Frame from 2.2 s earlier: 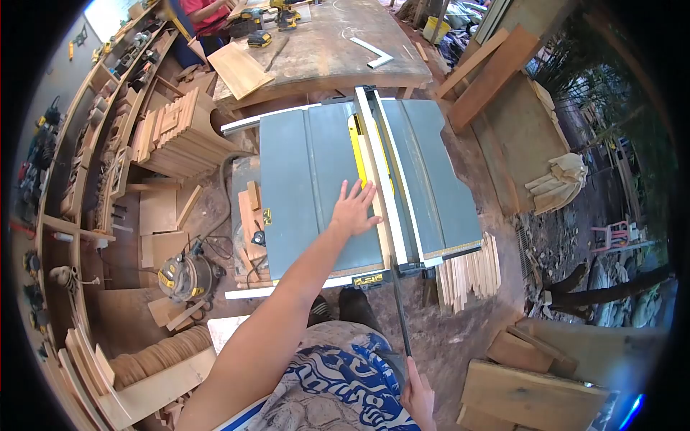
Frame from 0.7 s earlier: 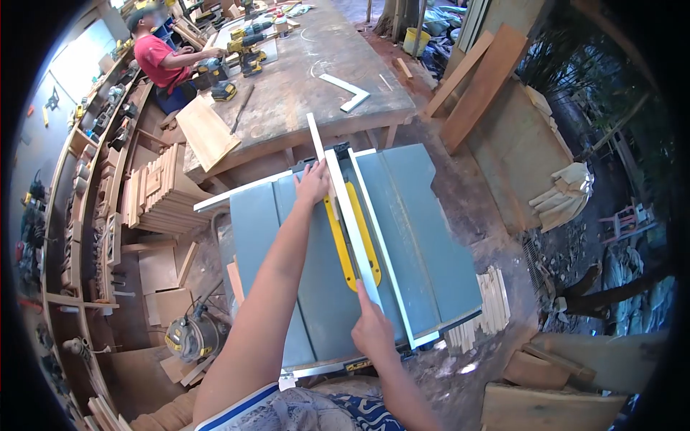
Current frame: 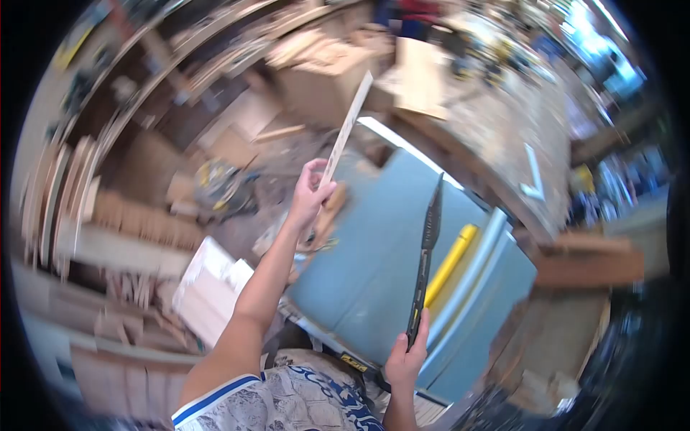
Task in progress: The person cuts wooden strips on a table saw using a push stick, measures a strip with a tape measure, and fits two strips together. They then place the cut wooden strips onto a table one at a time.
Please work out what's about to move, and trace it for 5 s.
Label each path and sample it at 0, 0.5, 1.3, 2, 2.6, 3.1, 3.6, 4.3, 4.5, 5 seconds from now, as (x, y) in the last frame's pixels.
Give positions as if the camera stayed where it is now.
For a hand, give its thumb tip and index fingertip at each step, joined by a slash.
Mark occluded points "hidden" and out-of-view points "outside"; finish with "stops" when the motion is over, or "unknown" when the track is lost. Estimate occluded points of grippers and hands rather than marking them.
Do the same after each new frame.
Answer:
black push stick: (427, 253) (286, 265) (304, 293) (299, 300) (436, 418) (424, 429) (425, 397) (418, 396) (433, 403) (414, 420)
thin wooden strip: (337, 151) (216, 276) (223, 280) (227, 286) hidden hidden hidden hidden hidden hidden
left hand: (331, 179)/(325, 162) (225, 284)/(215, 282) (232, 282)/(230, 278) (241, 294)/(240, 287) (267, 343)/(266, 336) (381, 409)/(378, 405) (407, 395)/(404, 392) (407, 396)/(402, 388) (406, 400)/(404, 390) (408, 403)/(404, 387)
right hand: (406, 336)/(423, 310) (288, 322)/(294, 301) (278, 350)/(295, 342) (270, 354)/(285, 346) outside/(374, 428) outside (409, 408)/(416, 410) (404, 408)/(409, 410) (411, 415)/(416, 417) (391, 424)/(394, 425)

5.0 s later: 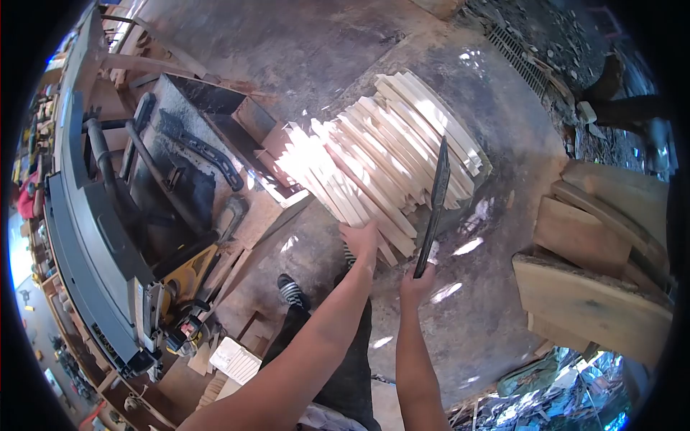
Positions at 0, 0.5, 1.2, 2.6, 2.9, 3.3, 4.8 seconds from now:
black push stick: (436, 207) (429, 204) (437, 321) hidden hidden (92, 413) (100, 362)
bundle of wooden strips: (329, 189) (332, 189) (288, 235) (87, 224) (96, 222) stops
thin wooden strip: hidden hidden hidden hidden (55, 334) (97, 398) (98, 349)
left hand: (378, 216)/(339, 216) (382, 212)/(335, 215) (329, 356)/(271, 312) (75, 324)/(70, 316) (65, 352)/(66, 338) (110, 412)/(106, 411) (116, 369)/(87, 333)
right hand: (413, 265)/(423, 257) (406, 254)/(409, 251) (364, 378)/(370, 378) outside outside outside (148, 402)/(148, 402)

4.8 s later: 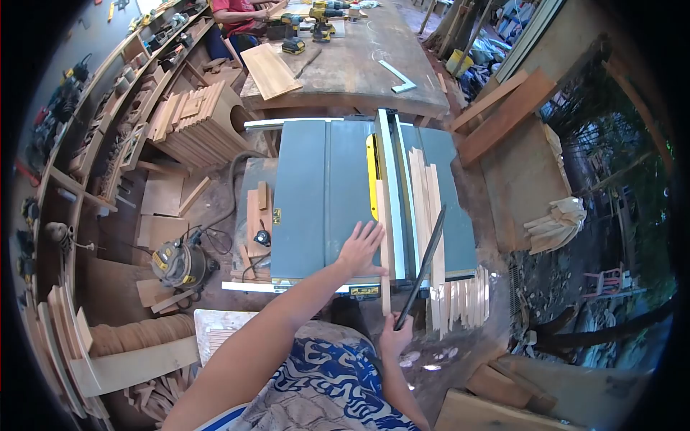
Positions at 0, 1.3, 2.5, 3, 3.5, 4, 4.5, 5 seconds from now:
black push stick: (424, 264) (393, 290) (389, 168) (405, 147) (233, 209) (245, 251) (241, 309) (284, 319)
thin wooden strip: (384, 246) (385, 197) (381, 109) (347, 97) (185, 285) (226, 324) (232, 326) (237, 327)
left hand: (387, 272)/(381, 226) (388, 220)/(381, 180) (377, 126)/(377, 113) (339, 106)/(343, 100) (198, 296)/(192, 297) (237, 322)/(231, 327) (242, 322)/(236, 330) (269, 330)/(270, 324)
right hand: (390, 313)/(396, 312) (388, 359)/(397, 329) (391, 226)/(396, 197) (409, 190)/(415, 165) (266, 264)/(266, 233) (267, 312)/(270, 285) (266, 332)/(254, 317) (302, 342)/(299, 328)

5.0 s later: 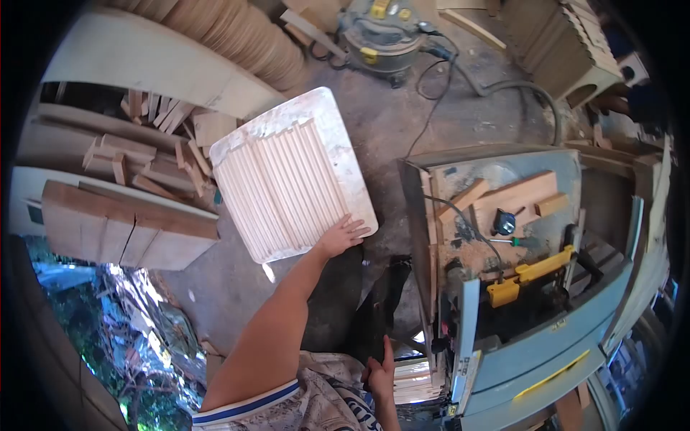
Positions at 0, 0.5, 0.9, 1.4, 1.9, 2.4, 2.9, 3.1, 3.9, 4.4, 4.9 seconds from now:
black push stick: (390, 302) outside outside outside outside outside outside outside outside outside outside
thin wooden strip: hidden hidden outside outside outside outside outside outside outside outside (579, 423)
left hand: (351, 241)/(360, 237) (358, 236)/(360, 222) (556, 401)/(565, 396) outside outside outside outside/(514, 428) outside/(521, 424) (506, 427)/(538, 412) (544, 407)/(562, 394) (569, 389)/(589, 376)
right hand: (371, 358)/(386, 335) outside outside outside outside outside outside outside outside outside outside

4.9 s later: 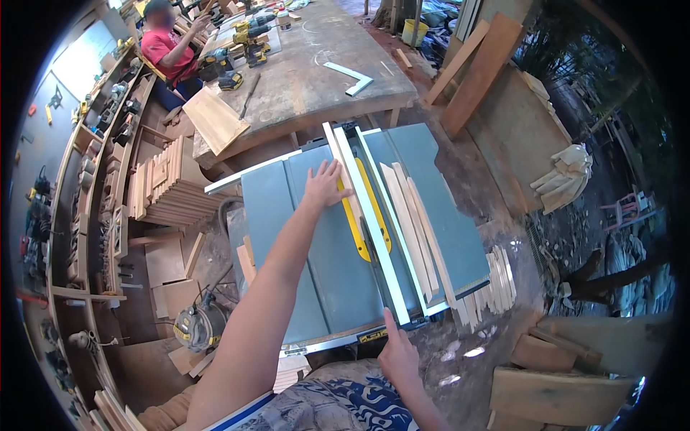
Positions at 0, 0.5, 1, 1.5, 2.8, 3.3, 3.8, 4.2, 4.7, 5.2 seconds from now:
black push stick: (375, 269) (358, 206) (350, 182) (202, 307) hidden hidden hidden (204, 318) (203, 325) (205, 309)
thin wooden strip: (344, 176) (332, 130) (280, 146) (173, 345) (253, 348) (249, 355) (245, 364) (241, 372) (253, 375) (259, 378)
left hand: (352, 189)/(339, 160) (336, 149)/(332, 132) (287, 158)/(286, 149) (204, 363)/(201, 359) unknown
right hand: (390, 344)/(389, 308) (375, 276)/(373, 236) (376, 257)/(368, 222) (251, 354)/(233, 325) unknown

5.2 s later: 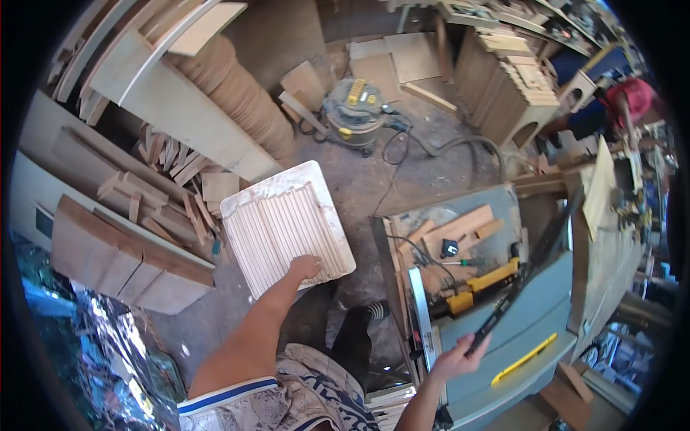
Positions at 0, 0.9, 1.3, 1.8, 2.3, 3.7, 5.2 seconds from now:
black push stick: (521, 278) (484, 430) outside outside outside outside (536, 400)
thin wooden strip: hidden (492, 415) outside (435, 428) (455, 423) (500, 415) (576, 364)
left hand: (322, 265)/(320, 257) (479, 380)/(482, 377) outside outside outside/(455, 428) (474, 413)/(504, 398) (557, 355)/(568, 344)
right hand: (471, 334)/(486, 326) outside outside outside outside outside (494, 424)/(515, 416)

